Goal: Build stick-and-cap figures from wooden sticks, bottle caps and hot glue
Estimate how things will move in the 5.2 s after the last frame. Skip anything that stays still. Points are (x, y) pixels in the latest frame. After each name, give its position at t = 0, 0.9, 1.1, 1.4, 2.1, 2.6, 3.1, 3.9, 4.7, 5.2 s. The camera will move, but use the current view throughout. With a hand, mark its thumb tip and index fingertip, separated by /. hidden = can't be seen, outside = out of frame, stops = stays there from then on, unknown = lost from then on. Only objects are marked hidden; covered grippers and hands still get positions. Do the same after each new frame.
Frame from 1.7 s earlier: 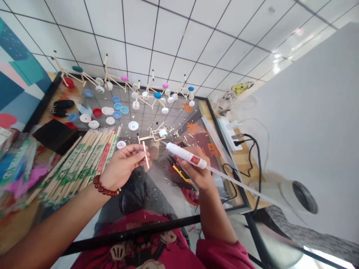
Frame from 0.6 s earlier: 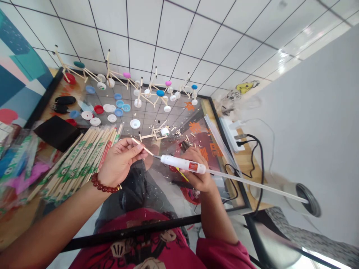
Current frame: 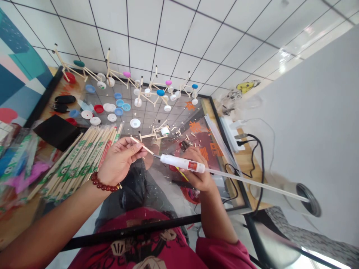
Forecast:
white hot glue gun: (183, 163) (184, 163) (184, 162) (184, 163) (185, 162) (185, 161) (185, 163) (217, 130) (214, 131) (214, 131)
short wooden stick: (142, 146) (142, 146) (143, 146) (143, 147) (143, 148) (143, 147) (143, 146) (143, 146) (144, 150) (151, 171)
left hand: (147, 144)/(138, 146) (147, 145)/(138, 146) (147, 145)/(139, 146) (148, 145)/(139, 146) (147, 145)/(139, 147) (147, 145)/(139, 146) (147, 146)/(139, 146) (146, 145)/(139, 146) (147, 147)/(144, 145) (157, 166)/(153, 167)
right hand: (179, 168)/(180, 165) (179, 168)/(181, 166) (179, 167)/(180, 165) (179, 168)/(182, 166) (180, 167)/(182, 166) (181, 166)/(182, 164) (180, 168)/(182, 165) (208, 133)/(207, 132) (208, 146)/(212, 146) (151, 160)/(150, 159)

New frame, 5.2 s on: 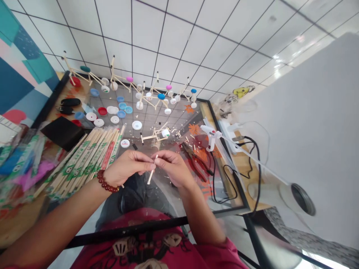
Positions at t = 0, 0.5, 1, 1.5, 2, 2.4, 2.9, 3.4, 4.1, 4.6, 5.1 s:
short wooden stick: (153, 170) (167, 156) (169, 156) (168, 157) (169, 159) (168, 161) (168, 160) (163, 158) (162, 157) (154, 161) (154, 162)
white bottle cap: hidden (133, 157) (148, 153) (154, 157) (154, 156) (154, 156) (154, 158) (152, 156) (151, 156) (146, 161) (145, 161)
left hand: (158, 165)/(154, 166) (134, 162)/(138, 153) (150, 160)/(150, 149) (155, 167)/(156, 152) (157, 165)/(156, 152) (156, 164)/(156, 151) (155, 165)/(155, 153) (155, 162)/(157, 152) (152, 163)/(157, 152) (145, 166)/(153, 158) (144, 169)/(148, 155)
right hand: (153, 160)/(152, 159) (175, 152)/(173, 153) (176, 156)/(174, 156) (171, 161)/(171, 160) (169, 162)/(170, 162) (169, 164)/(168, 165) (167, 164)/(168, 165) (161, 160)/(162, 158) (160, 161)/(161, 157) (155, 163)/(149, 162) (156, 163)/(151, 164)

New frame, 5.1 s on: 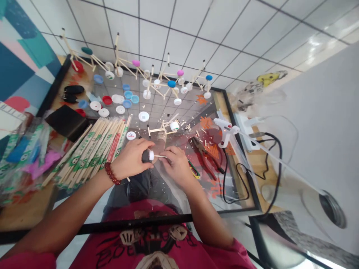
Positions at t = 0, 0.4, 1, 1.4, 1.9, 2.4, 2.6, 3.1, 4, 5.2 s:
white hot glue gun: (227, 129) (227, 129) (227, 129) (227, 129) (227, 129) (227, 129) (227, 129) (226, 126) (188, 158) (168, 163)
white bottle cap: (131, 136) (131, 136) (131, 136) (131, 136) (131, 136) (130, 132) (125, 120) (104, 115) (137, 141) (143, 147)
left hand: (150, 163)/(155, 148) (149, 160)/(152, 154) (148, 160)/(151, 154) (149, 159)/(152, 153) (132, 135)/(133, 137) (132, 136)/(135, 131) (127, 126)/(128, 113) (100, 108)/(100, 113) (134, 136)/(141, 136) (141, 143)/(148, 142)
right hand: (162, 157)/(158, 158) (161, 157)/(158, 157) (161, 158)/(158, 157) (164, 158)/(162, 160) (164, 155)/(163, 154) (187, 145)/(185, 145) (206, 149)/(204, 148) (218, 132)/(221, 131) (181, 170)/(181, 159) (172, 171)/(167, 159)

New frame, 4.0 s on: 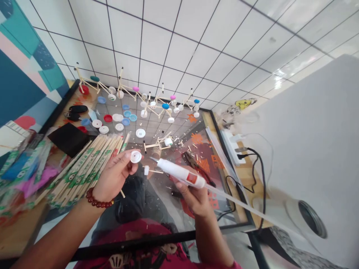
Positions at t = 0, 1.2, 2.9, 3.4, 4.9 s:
white hot glue gun: (181, 173) (163, 177) (172, 174) (165, 175) (167, 174)
white bottle cap: (136, 157) (141, 163) hidden (138, 161) (140, 162)
left hand: (134, 152)/(139, 152) (140, 159)/(145, 158) unknown
right hand: (176, 184)/(175, 174) (167, 186)/(162, 174) (171, 185)/(167, 174) (166, 186)/(163, 174) (168, 185)/(164, 175)

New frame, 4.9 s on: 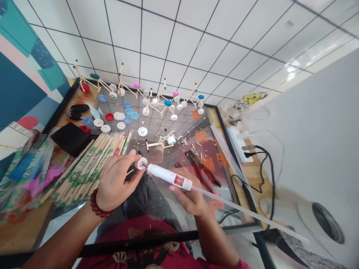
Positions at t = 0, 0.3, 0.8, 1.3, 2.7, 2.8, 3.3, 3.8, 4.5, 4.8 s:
white hot glue gun: (169, 176) (169, 176) (189, 171) (184, 175) (208, 160) (223, 147) (216, 137) stops
white bottle cap: (141, 163) (141, 163) (137, 158) (134, 158) (116, 150) (113, 150) (113, 149) (120, 150) (127, 155) (131, 160)
left hand: (142, 165)/(141, 150) (141, 164)/(137, 146) (139, 163)/(134, 140) (135, 157)/(135, 147) (113, 150)/(110, 137) (111, 150)/(104, 135) (113, 152)/(104, 136) (118, 153)/(112, 138) (131, 160)/(127, 143) (131, 164)/(135, 145)
right hand: (171, 186)/(166, 175) (172, 186)/(167, 176) (183, 183)/(180, 170) (179, 186)/(175, 174) (198, 168)/(199, 159) (210, 155)/(210, 150) (207, 142)/(209, 139) (177, 175)/(174, 173) (177, 174)/(175, 170) (195, 166)/(195, 163)

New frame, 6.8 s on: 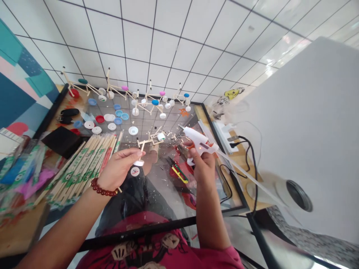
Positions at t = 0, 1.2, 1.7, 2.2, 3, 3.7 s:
white hot glue gun: (199, 140) (179, 155) (178, 154) (174, 156) (206, 135) (205, 138)
short wooden stick: (141, 151) (140, 155) (135, 156) (134, 158) stops
white bottle cap: (139, 163) (142, 169) (135, 165) (134, 167) (140, 172) (138, 174)
small black tube: hidden (138, 144) (132, 151) (131, 151) stops
left hand: (143, 152)/(140, 152) (147, 159)/(142, 158) (135, 160)/(137, 158) (134, 162)/(134, 159) (142, 162)/(137, 164) (140, 162)/(137, 165)
right hand: (190, 147)/(186, 145) (168, 162)/(168, 161) (165, 163)/(166, 162) (163, 164)/(163, 163) (199, 139)/(201, 137) (204, 156)/(210, 152)

